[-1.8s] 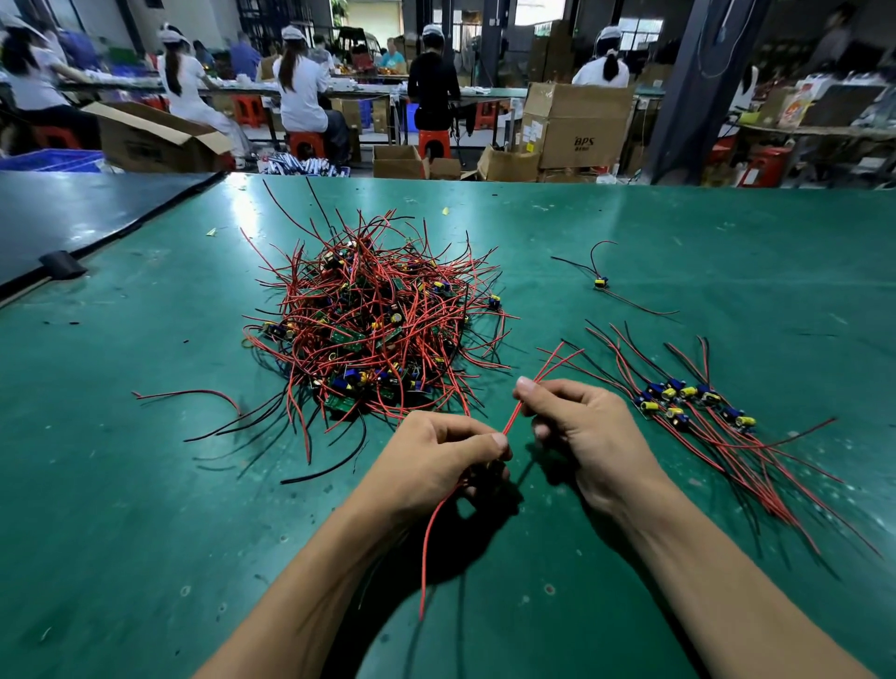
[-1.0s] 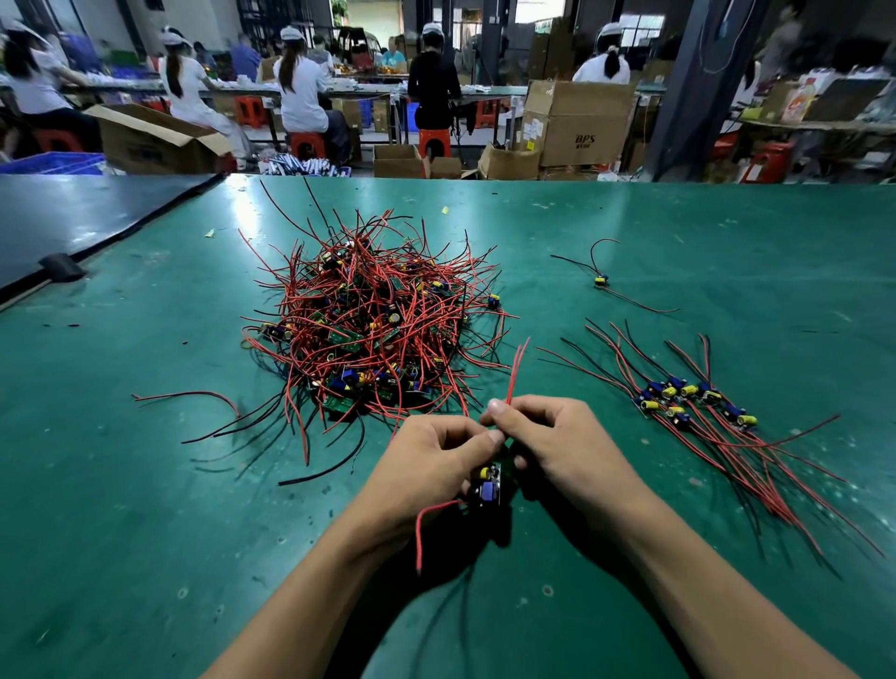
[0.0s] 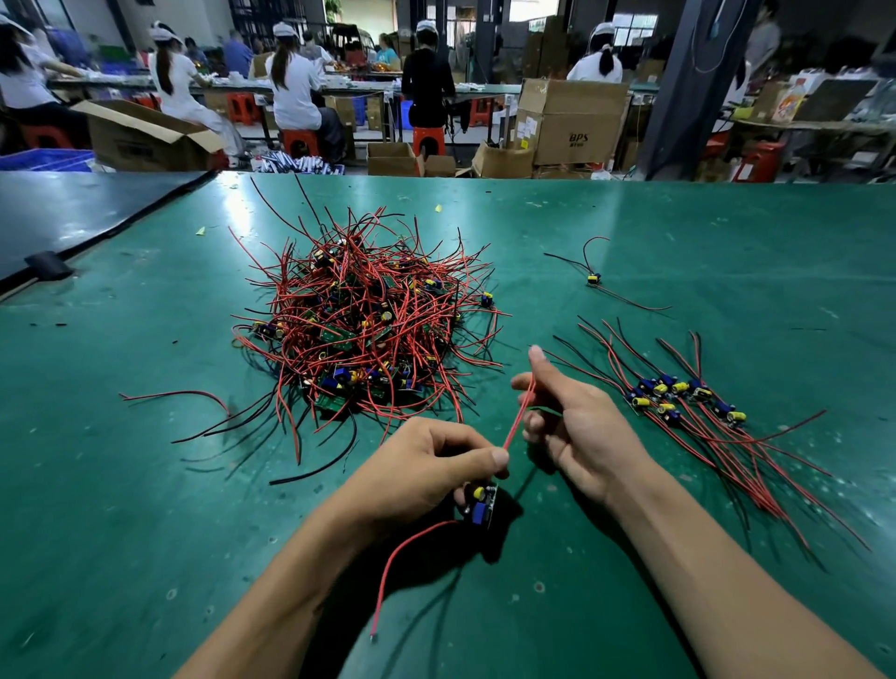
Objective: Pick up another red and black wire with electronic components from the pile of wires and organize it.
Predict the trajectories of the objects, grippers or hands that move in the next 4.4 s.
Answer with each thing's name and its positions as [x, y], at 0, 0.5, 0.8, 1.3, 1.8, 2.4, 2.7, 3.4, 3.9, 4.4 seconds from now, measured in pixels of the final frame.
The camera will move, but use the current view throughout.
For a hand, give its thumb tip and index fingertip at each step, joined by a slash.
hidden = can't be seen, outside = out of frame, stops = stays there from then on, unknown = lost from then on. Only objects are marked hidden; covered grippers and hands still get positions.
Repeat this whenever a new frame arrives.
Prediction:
red and black wire with small circuit board: [482, 504] [447, 410] [449, 392] [473, 390] [495, 439] [499, 462] [494, 471] [492, 481] [487, 486] [489, 491]
left hand: [505, 454]/[503, 477] [426, 371]/[432, 384] [420, 369]/[422, 384] [457, 390]/[478, 409] [488, 445]/[485, 427] [495, 467]/[498, 445] [509, 443]/[501, 444] [506, 444]/[503, 455] [508, 434]/[517, 454] [511, 444]/[511, 465]
right hand: [531, 348]/[513, 384] [448, 449]/[465, 434] [464, 399]/[471, 412] [497, 388]/[487, 410] [489, 407]/[496, 423] [491, 393]/[487, 413] [478, 406]/[484, 408] [508, 372]/[518, 386] [490, 406]/[489, 410] [521, 368]/[526, 381]

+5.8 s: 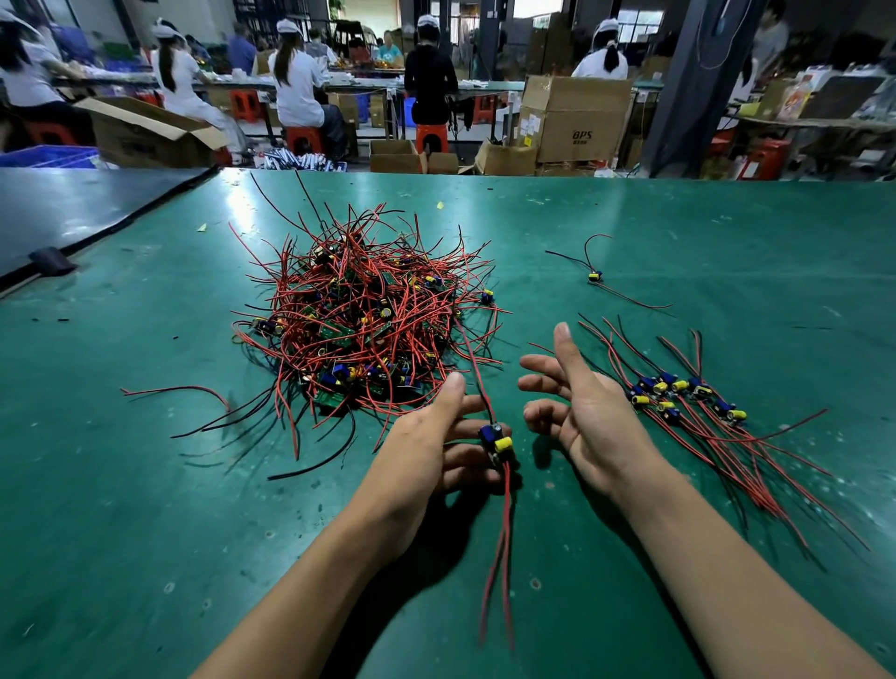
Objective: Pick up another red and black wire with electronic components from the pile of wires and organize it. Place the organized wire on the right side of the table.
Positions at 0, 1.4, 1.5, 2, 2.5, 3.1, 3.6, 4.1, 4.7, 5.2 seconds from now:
red and black wire with small circuit board: [497, 442] [602, 405] [621, 405] [633, 397] stops
red and black wire with small circuit board: [487, 297] [487, 297] [487, 297] [487, 297] [487, 297] [481, 364] [467, 399] [492, 402] [496, 431] [490, 453]
left hand: [466, 379]/[498, 403] [442, 376]/[496, 414] [443, 377]/[496, 416] [463, 394]/[483, 415] [462, 401]/[478, 409] [456, 390]/[481, 401] [461, 413]/[466, 399] [464, 415]/[484, 416] [490, 419]/[508, 427] [489, 429]/[504, 437]
right hand: [559, 325]/[519, 363] [549, 400]/[553, 394] [565, 396]/[571, 386] [515, 397]/[505, 391] [493, 345]/[479, 335] [465, 372]/[464, 372] [478, 493]/[454, 482] [498, 366]/[486, 384] [492, 370]/[486, 385] [468, 416]/[466, 405]

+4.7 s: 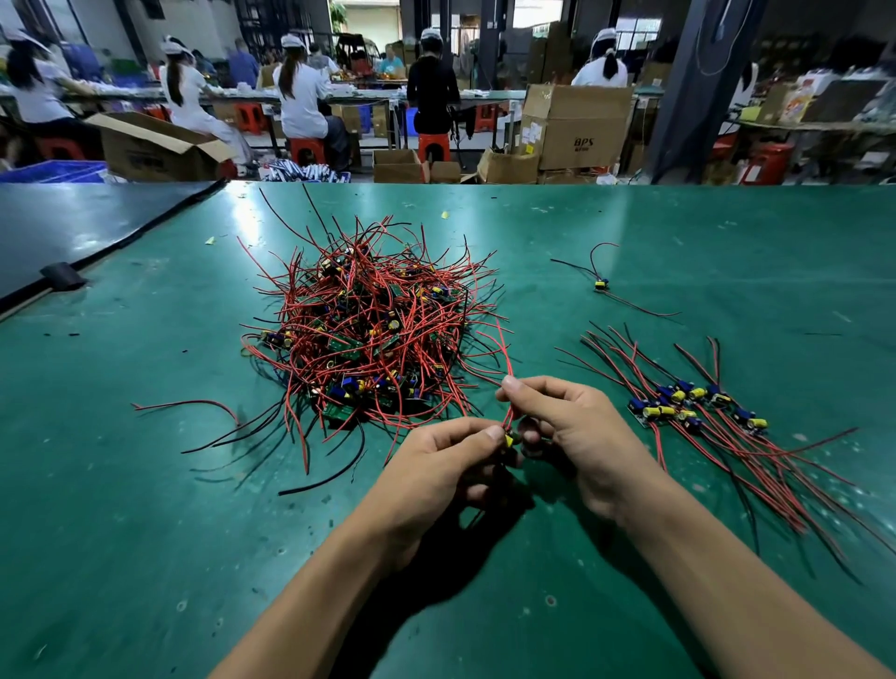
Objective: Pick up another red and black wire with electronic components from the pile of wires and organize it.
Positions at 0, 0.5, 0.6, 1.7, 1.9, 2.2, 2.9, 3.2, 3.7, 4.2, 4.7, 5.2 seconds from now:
red and black wire with small circuit board: [507, 445] [502, 467] [500, 472] [488, 476] [486, 488] [478, 485] [482, 491] [480, 489] [482, 489] [460, 436] [425, 404] [493, 388]
left hand: [501, 433]/[519, 441] [500, 442]/[515, 451] [502, 447]/[520, 453] [499, 437]/[516, 444] [497, 445]/[510, 463] [500, 446]/[509, 464] [506, 453]/[509, 468] [501, 449]/[505, 462] [506, 453]/[511, 465] [453, 387]/[460, 391] [401, 367]/[407, 370] [462, 397]/[457, 377]
right hand: [502, 383]/[496, 398] [479, 430]/[476, 419] [485, 433]/[479, 422] [476, 406]/[484, 415] [475, 425]/[477, 422] [492, 396]/[497, 410] [548, 352]/[533, 387] [509, 378]/[511, 386] [560, 352]/[546, 381] [476, 425]/[470, 421] [432, 442]/[458, 448] [520, 366]/[516, 379]

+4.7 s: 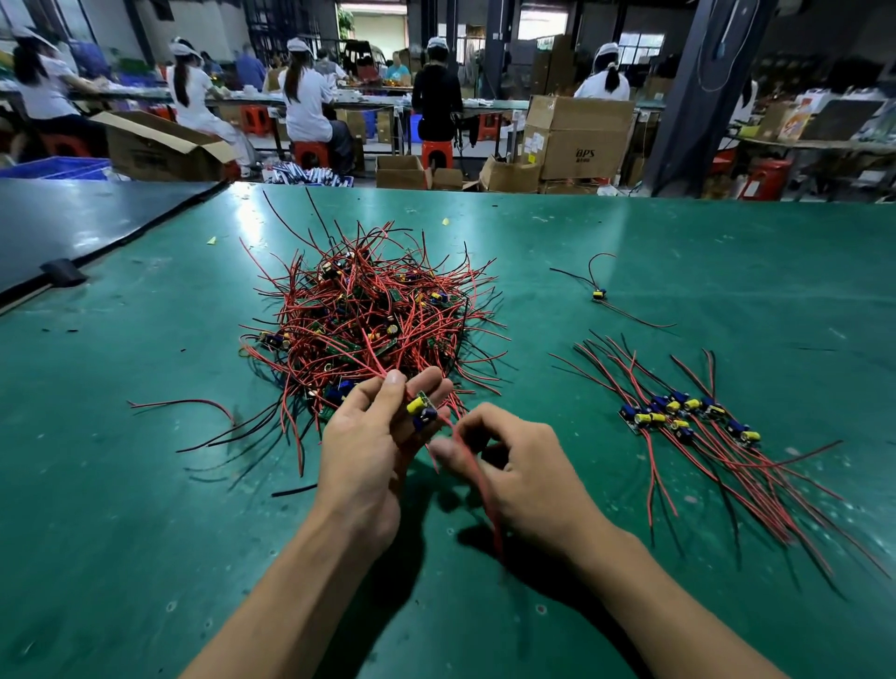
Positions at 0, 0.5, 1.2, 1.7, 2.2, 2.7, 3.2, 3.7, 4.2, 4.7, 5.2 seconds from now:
red and black wire with small circuit board: [421, 409] [488, 394] [498, 473] [489, 472] [483, 470] [490, 492] [482, 486] [480, 502] [483, 507] [477, 516] [473, 510]
left hand: [398, 371]/[404, 374] [458, 402]/[454, 382] [505, 436]/[510, 456] [494, 450]/[495, 456] [488, 441]/[499, 445] [503, 464]/[506, 471] [496, 449]/[504, 465] [509, 457]/[503, 476] [518, 460]/[508, 484] [512, 470]/[502, 494] [511, 466]/[507, 489]
right hand: [427, 446]/[452, 453] [516, 373]/[512, 386] [479, 416]/[489, 439] [482, 402]/[499, 435] [475, 414]/[480, 432] [523, 373]/[524, 408] [489, 393]/[488, 433] [514, 377]/[523, 419] [552, 361]/[548, 402] [532, 374]/[548, 403] [549, 366]/[561, 398]

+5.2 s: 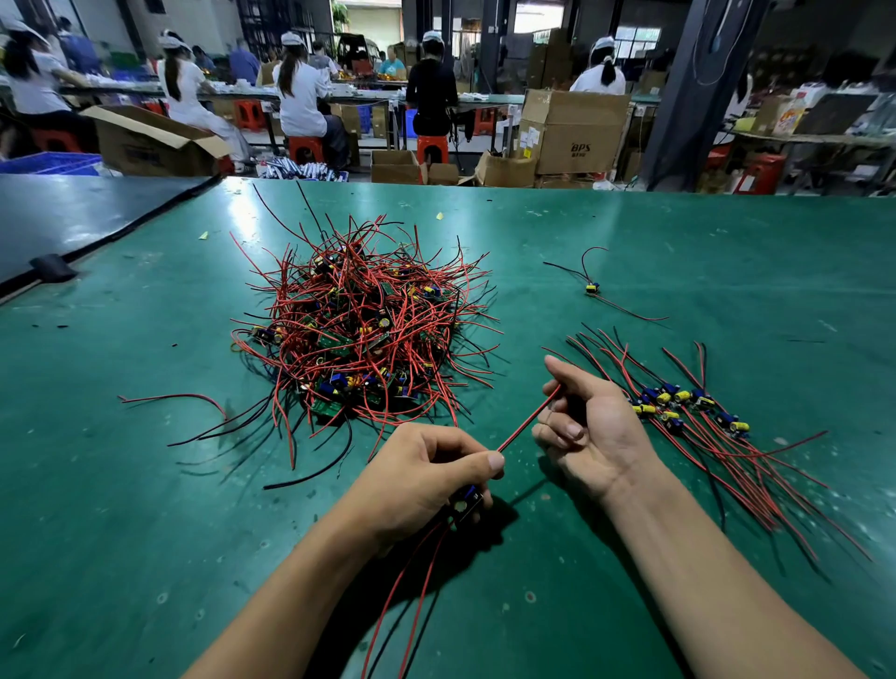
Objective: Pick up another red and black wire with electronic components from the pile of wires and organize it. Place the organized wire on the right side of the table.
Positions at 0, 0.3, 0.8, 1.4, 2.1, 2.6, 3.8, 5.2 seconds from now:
red and black wire with small circuit board: [465, 501] [460, 499] [474, 455] [554, 406] [627, 400] [633, 395] hidden [623, 394]
bundle of straightened wires with circuit boards: [682, 406] [682, 406] [682, 406] [682, 406] [693, 405] [704, 412] [708, 420] [663, 403]
left hand: [502, 457]/[498, 480] [501, 459]/[496, 476] [433, 378]/[474, 414] [412, 373]/[468, 394] [418, 381]/[479, 418] [420, 383]/[478, 419] [433, 387]/[480, 421] [439, 413]/[441, 421]
right hand: [541, 358]/[553, 389] [538, 367]/[556, 398] [551, 330]/[511, 378] [525, 398]/[530, 388] [600, 394]/[612, 370] [616, 386]/[621, 358] [574, 391]/[615, 361] [452, 402]/[456, 398]

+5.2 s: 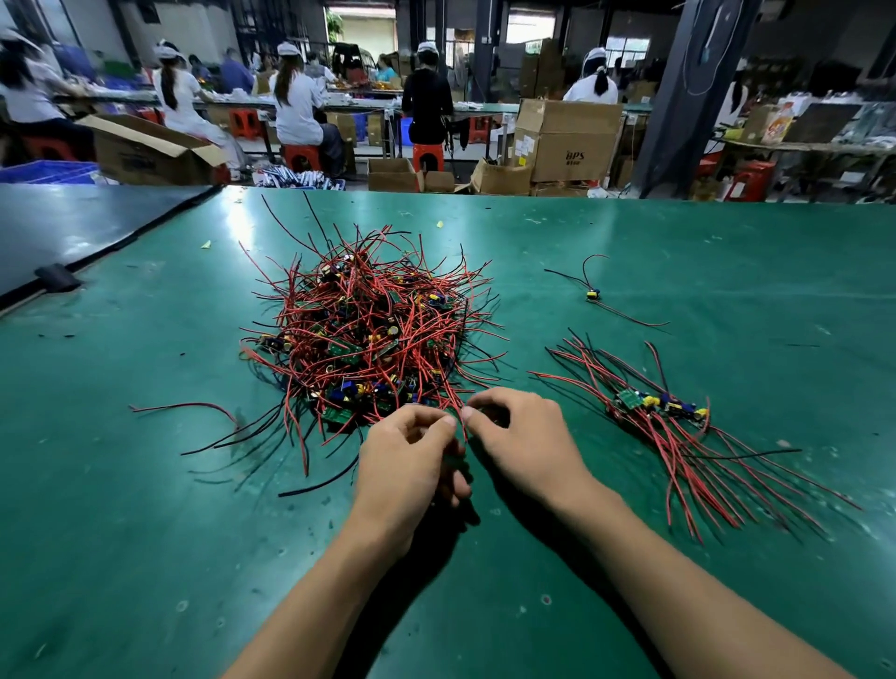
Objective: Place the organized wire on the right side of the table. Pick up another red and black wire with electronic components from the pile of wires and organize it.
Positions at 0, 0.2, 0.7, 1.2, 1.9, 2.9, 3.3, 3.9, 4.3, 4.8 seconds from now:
red and black wire with small circuit board: [445, 365] [445, 363] [443, 356] [486, 453] [482, 461] [484, 465] [481, 481] [482, 488] [481, 487] [485, 477]
left hand: [450, 419]/[452, 427] [445, 420]/[448, 424] [448, 407]/[458, 413] [500, 440]/[489, 431] [491, 443]/[489, 441] [495, 446]/[506, 455] [506, 437]/[508, 455] [508, 448]/[505, 467] [508, 451]/[506, 468] [507, 445]/[510, 455]
right hand: [462, 408]/[465, 404] [445, 380]/[455, 387] [473, 356]/[482, 375] [484, 455]/[509, 496] [480, 417]/[478, 424] [527, 374]/[528, 390] [521, 370]/[521, 405] [532, 378]/[541, 401] [560, 360]/[554, 401] [563, 357]/[533, 396]

